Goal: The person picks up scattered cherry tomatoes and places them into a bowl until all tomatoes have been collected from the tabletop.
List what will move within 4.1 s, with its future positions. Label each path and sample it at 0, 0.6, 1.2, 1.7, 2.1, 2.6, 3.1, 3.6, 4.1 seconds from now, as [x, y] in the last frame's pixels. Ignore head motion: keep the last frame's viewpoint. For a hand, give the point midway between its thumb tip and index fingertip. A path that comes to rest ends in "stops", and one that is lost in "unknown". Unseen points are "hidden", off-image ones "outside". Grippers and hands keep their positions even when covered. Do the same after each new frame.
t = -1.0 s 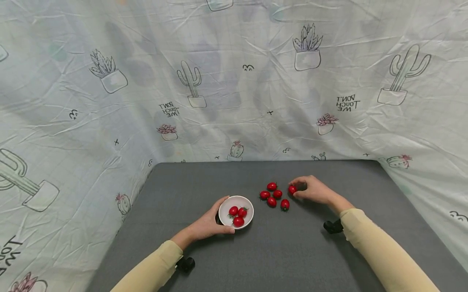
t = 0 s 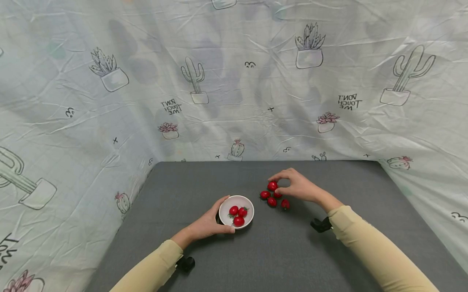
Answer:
red cherry tomato: [273, 186] [256, 191] [241, 200] [234, 211] [231, 215] [230, 219] stops
right hand: [270, 187] [253, 193] [239, 203] [231, 213] [227, 216] [233, 210] [254, 195] [272, 192] [283, 194]

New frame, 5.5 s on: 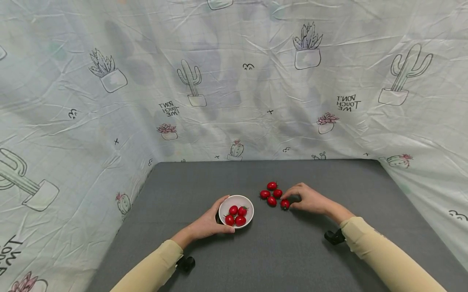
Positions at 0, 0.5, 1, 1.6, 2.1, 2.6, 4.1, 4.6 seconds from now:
red cherry tomato: [285, 204] [286, 205] [287, 205] [288, 206] [289, 204] [288, 198] [259, 191] [251, 190]
right hand: [285, 204] [284, 207] [286, 208] [287, 207] [287, 206] [285, 200] [256, 193] [248, 192]

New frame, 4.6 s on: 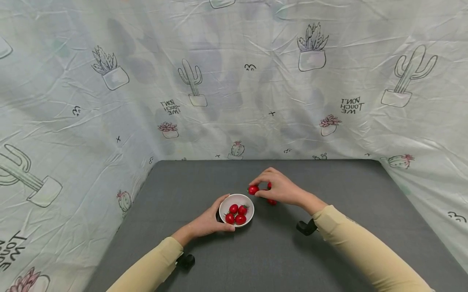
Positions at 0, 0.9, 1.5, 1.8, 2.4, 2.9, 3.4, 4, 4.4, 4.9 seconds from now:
red cherry tomato: [253, 190] [242, 192] [239, 197] [239, 198] [238, 203] stops
right hand: [250, 192] [239, 196] [237, 200] [237, 201] [237, 200] [251, 190] [269, 182] [277, 186] [277, 193] [277, 197]

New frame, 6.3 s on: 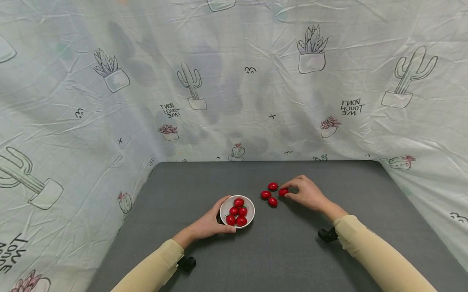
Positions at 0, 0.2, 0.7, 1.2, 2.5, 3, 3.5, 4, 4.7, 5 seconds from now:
red cherry tomato: [283, 192] [285, 191] [284, 188] [278, 189] [255, 194] [249, 196] [247, 202] [247, 205] [247, 208] [247, 210]
right hand: [282, 193] [283, 192] [282, 189] [275, 190] [253, 194] [248, 197] [246, 204] [246, 207] stops

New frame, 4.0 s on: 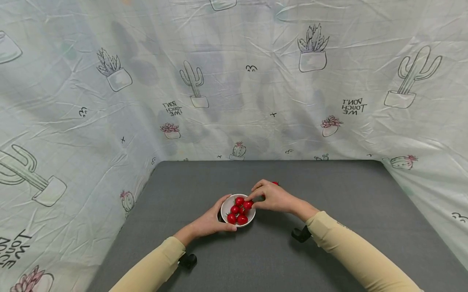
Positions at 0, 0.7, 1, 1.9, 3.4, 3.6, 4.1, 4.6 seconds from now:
right hand: [247, 206] [246, 209] [246, 209] [257, 195] [276, 177] [276, 176] [275, 177] [273, 180]

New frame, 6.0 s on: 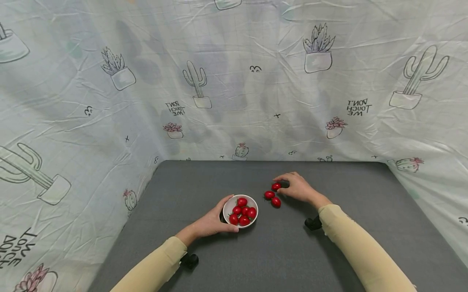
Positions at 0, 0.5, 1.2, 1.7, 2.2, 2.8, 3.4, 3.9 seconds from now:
red cherry tomato: [276, 187] [276, 186] [276, 186] [276, 185] [276, 182] [269, 183] [255, 190] [248, 196]
right hand: [274, 186] [275, 187] [275, 187] [275, 187] [274, 183] [266, 185] [254, 191] [247, 198]

